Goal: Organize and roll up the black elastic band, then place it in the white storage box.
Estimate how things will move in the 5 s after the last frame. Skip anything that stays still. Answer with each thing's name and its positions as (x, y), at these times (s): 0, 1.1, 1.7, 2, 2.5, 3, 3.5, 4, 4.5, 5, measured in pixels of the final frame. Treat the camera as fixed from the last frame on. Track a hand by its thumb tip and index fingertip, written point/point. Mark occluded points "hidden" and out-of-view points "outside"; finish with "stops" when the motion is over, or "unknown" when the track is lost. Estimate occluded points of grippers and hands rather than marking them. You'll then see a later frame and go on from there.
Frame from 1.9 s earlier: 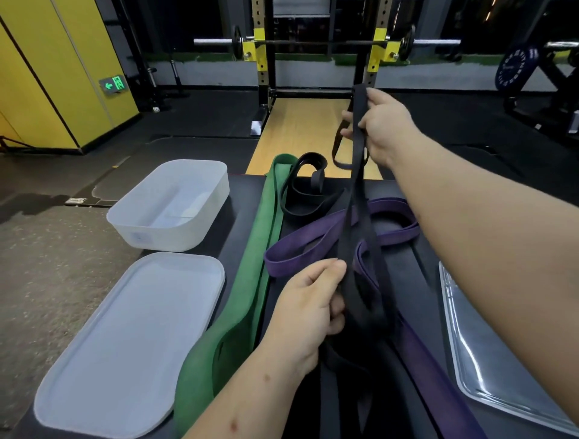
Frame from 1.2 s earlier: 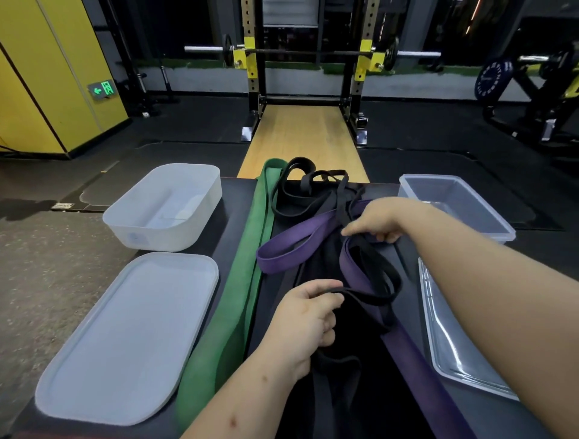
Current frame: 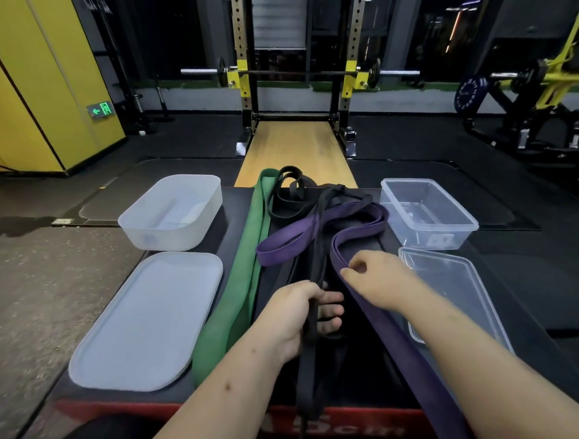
black elastic band: (317, 267) (330, 264) (326, 271) (308, 267) (308, 267) (308, 267) (308, 267) (308, 267) (344, 214) (314, 217)
purple elastic band: (342, 240) (342, 240) (346, 263) (375, 266) (374, 261) (373, 244) (370, 250) (366, 236) (388, 197) (430, 196)
left hand: (324, 295)/(333, 290) (317, 280)/(314, 258) (328, 304)/(343, 269) (377, 291)/(384, 309) (400, 312)/(417, 302) (383, 281)/(396, 284) (393, 243)/(408, 240) (382, 256)/(399, 234) (353, 226)/(360, 231) (325, 229)/(325, 225)
right hand: (343, 268)/(350, 273) (330, 360)/(336, 365) (406, 368)/(408, 359) (417, 352)/(412, 336) (421, 269)/(410, 295) (389, 236)/(374, 229) (405, 277)/(392, 287) (382, 190)/(367, 201) (391, 148)/(381, 137) (444, 144)/(434, 133)

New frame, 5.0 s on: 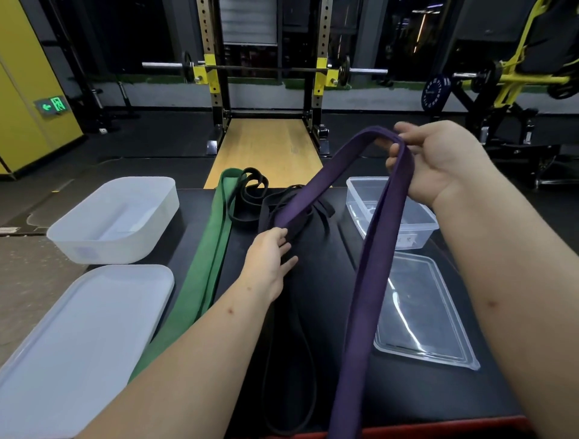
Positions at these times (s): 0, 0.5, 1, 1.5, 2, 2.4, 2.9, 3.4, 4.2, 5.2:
purple elastic band: (394, 195) (392, 208) (336, 249) (361, 228) (333, 253) (334, 266) (339, 254) (346, 280) (336, 239) (317, 263)
left hand: (284, 233)/(285, 229) (289, 227)/(302, 237) (334, 217)/(346, 211) (366, 242)/(375, 237) (333, 248)/(340, 242) (330, 238)/(335, 239) (344, 257)/(353, 258) (346, 271)/(349, 267) (348, 264)/(346, 254) (351, 349)/(328, 303)
right hand: (400, 142)/(390, 130) (401, 143)/(395, 116) (358, 205)/(360, 215) (358, 146)/(345, 142) (335, 164)/(336, 168) (336, 280)/(340, 290) (339, 200)/(333, 199) (349, 299)/(346, 297) (339, 211)/(347, 194) (365, 300)/(357, 304)

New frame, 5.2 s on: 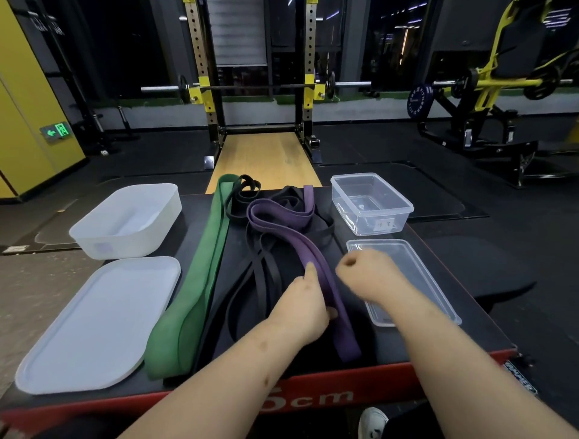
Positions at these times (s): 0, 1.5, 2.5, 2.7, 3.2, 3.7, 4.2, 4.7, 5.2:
purple elastic band: (303, 244) (312, 245) (327, 252) (325, 250) (313, 251) (313, 251) (313, 251) (321, 257) (321, 265)
left hand: (333, 311)/(313, 276) (335, 310)/(324, 273) (342, 311)/(334, 274) (332, 303)/(328, 273) (186, 291)/(189, 279) (252, 342)/(246, 328) (319, 329)/(325, 304) (344, 355)/(339, 311) (334, 367)/(336, 348)
right hand: (343, 269)/(338, 274) (309, 213)/(316, 206) (344, 300)/(334, 284) (336, 297)/(337, 291) (290, 304)/(284, 289) (254, 345)/(262, 309) (341, 312)/(349, 298) (342, 324)/(336, 306) (344, 338)/(334, 325)

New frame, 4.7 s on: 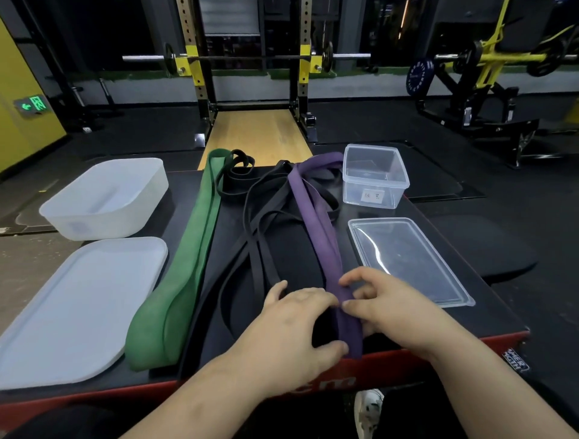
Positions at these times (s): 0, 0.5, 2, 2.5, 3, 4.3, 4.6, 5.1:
purple elastic band: (323, 235) (323, 243) (318, 219) (321, 235) (329, 244) (325, 241) (311, 240) (314, 242)
left hand: (350, 341)/(343, 294) (337, 354)/(340, 333) (315, 287)/(318, 281) (345, 339)/(339, 316) (341, 338)/(337, 324) (337, 344)/(349, 322) (340, 341)/(345, 322) (340, 346)/(352, 327)
right hand: (345, 307)/(339, 288) (347, 322)/(338, 308) (321, 203)/(318, 187) (346, 265)/(345, 249) (355, 301)/(334, 275) (345, 294)/(332, 266) (336, 291)/(315, 266) (350, 296)/(323, 275)

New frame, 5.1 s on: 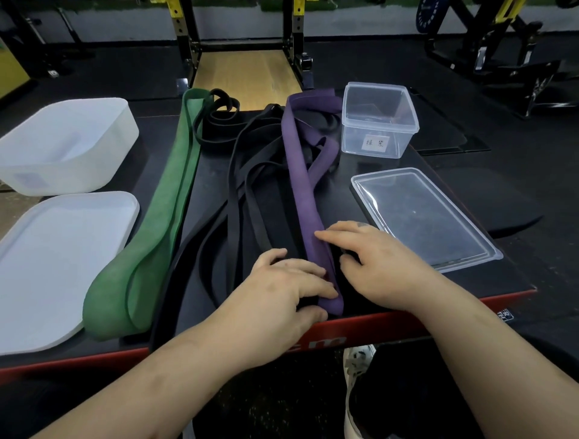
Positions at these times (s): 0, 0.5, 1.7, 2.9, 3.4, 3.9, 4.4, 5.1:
purple elastic band: (304, 195) (304, 191) (301, 188) (307, 184) (304, 183) (314, 184) stops
left hand: (331, 310)/(345, 288) (333, 313)/(337, 289) (331, 290)/(330, 266) (326, 286)/(329, 263) (325, 271)/(328, 258) (327, 278)/(323, 259) (324, 270)/(323, 247) (319, 270)/(324, 250)
right hand: (344, 255)/(314, 232) (346, 300)/(331, 282) (326, 269)/(325, 271) (331, 299)/(327, 276) (330, 281)/(321, 268) (330, 270)/(324, 266) (331, 263)/(325, 258) (324, 291)/(317, 259)

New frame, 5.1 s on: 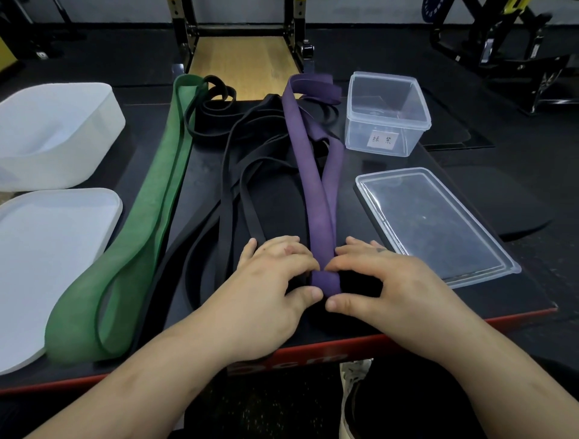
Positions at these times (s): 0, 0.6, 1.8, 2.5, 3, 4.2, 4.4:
purple elastic band: (317, 186) (321, 184) (323, 184) (319, 183) (331, 198) stops
left hand: (320, 285)/(326, 261) (324, 273)/(329, 259) (338, 287)/(330, 255) (321, 267)/(324, 236) (343, 309)/(349, 272) (346, 312)/(353, 276) (345, 307)/(354, 271)
right hand: (325, 309)/(318, 272) (332, 284)/(326, 280) (329, 299)/(326, 258) (326, 298)/(328, 229) (342, 231)/(346, 231) (344, 233)/(338, 224) (345, 231)/(338, 223)

